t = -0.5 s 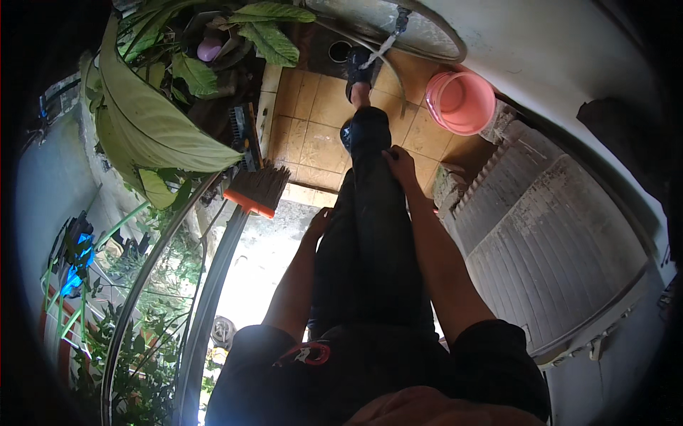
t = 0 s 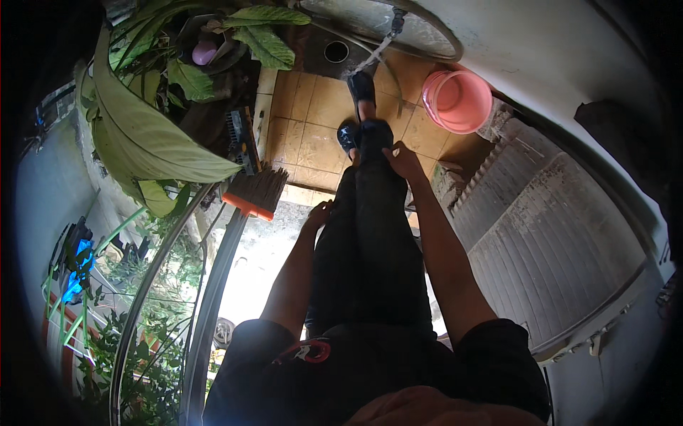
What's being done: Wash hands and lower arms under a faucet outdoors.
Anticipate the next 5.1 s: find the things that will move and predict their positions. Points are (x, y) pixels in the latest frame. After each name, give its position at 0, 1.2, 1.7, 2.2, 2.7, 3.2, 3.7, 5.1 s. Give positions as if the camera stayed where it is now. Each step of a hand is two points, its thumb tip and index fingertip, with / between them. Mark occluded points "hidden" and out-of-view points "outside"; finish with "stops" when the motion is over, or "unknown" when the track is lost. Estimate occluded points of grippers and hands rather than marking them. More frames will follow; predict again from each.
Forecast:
left hand: (334, 203)/(334, 203) (360, 39)/(371, 36) (375, 47)/(384, 49) (366, 39)/(371, 43) (380, 32)/(393, 38) (380, 35)/(394, 44) (380, 39)/(388, 37) (399, 53)/(402, 32)
right hand: (388, 152)/(397, 153) (373, 41)/(361, 47) (367, 58)/(369, 43) (354, 56)/(352, 39) (380, 65)/(379, 48) (383, 68)/(381, 50) (384, 66)/(380, 45) (383, 36)/(397, 37)

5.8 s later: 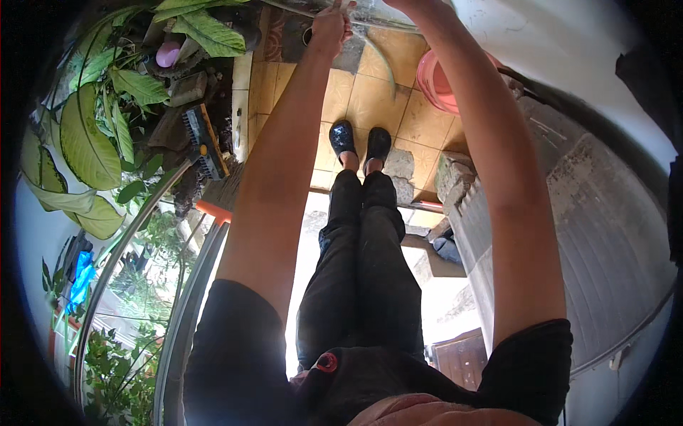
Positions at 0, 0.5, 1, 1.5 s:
left hand: (330, 2)/(340, 13) (321, 13)/(329, 7) (326, 92)/(321, 81) (333, 144)/(330, 134)
right hand: outside (446, 39)/(421, 26) (409, 251)/(408, 254) (396, 302)/(391, 301)

